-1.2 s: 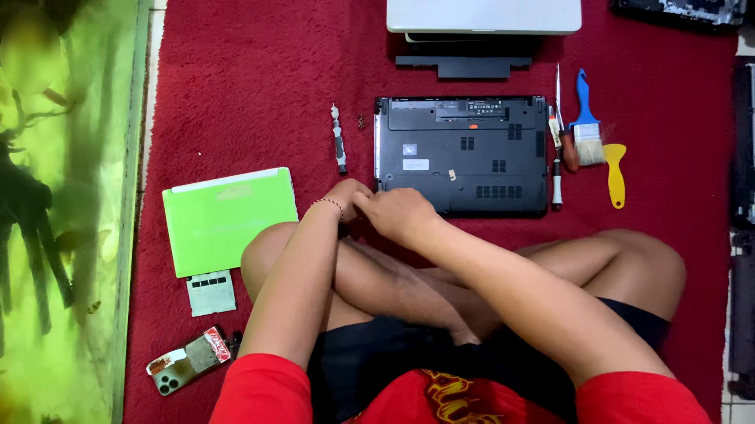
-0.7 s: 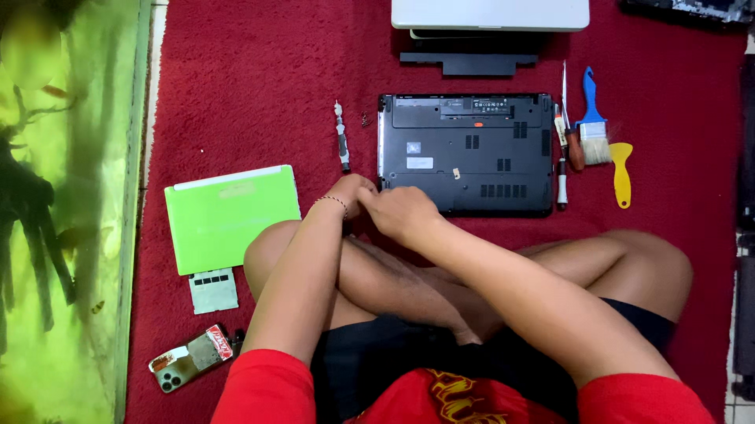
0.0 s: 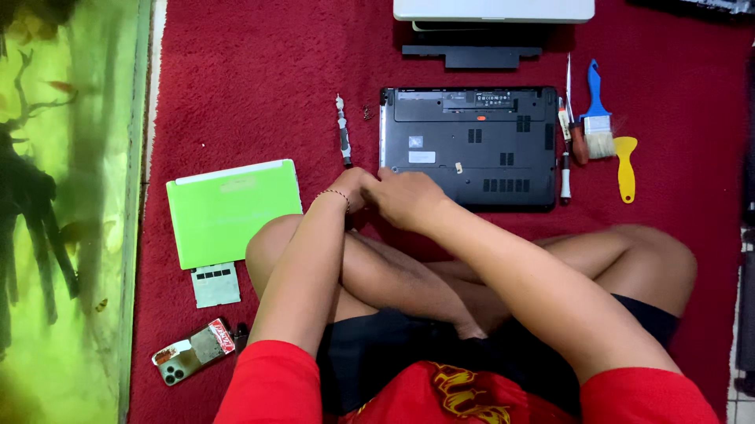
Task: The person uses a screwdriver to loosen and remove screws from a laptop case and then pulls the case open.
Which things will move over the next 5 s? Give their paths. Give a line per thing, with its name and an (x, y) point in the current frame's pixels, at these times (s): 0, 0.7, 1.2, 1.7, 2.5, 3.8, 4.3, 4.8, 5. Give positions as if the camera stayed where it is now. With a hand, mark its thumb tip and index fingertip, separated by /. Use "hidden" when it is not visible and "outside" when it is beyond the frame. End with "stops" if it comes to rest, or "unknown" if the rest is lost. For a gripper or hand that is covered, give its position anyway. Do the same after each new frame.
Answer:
thin red-handled screwdriver: hidden hidden hidden hidden (442, 164) (591, 187) (594, 195) stops
black laptop access cover: (477, 185) (477, 185) (477, 185) (477, 185) (477, 185) (477, 185) (477, 185) (487, 182) (497, 174)
left hand: (371, 204)/(370, 194) (372, 196)/(376, 197) (375, 202)/(379, 200) (381, 203)/(388, 197) (390, 183)/(394, 176) (374, 114)/(373, 106) (382, 144)/(383, 149) (408, 179)/(381, 181) (407, 164)/(375, 167)
right hand: (384, 200)/(370, 184) (380, 187)/(379, 186) (383, 200)/(378, 187) (400, 182)/(400, 179) (445, 160)/(440, 162) (594, 194)/(599, 197) (532, 182)/(554, 162) (524, 178)/(557, 170) (535, 171)/(574, 152)

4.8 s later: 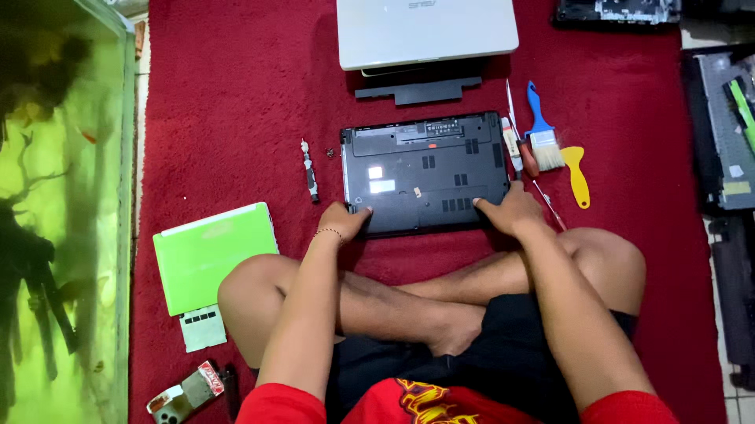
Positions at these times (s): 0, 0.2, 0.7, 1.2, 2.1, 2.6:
black laptop access cover: (434, 208) (434, 201) (432, 209) (432, 211) (434, 209) (411, 191)
left hand: (370, 212)/(349, 216) (363, 200)/(339, 205) (367, 214)/(344, 188) (389, 244)/(384, 203) (394, 242)/(388, 199) (380, 204)/(378, 188)
right hand: (477, 199)/(510, 188) (481, 193)/(518, 171) (477, 234)/(498, 182) (409, 220)/(415, 201) (389, 201)/(406, 198) (429, 169)/(446, 175)

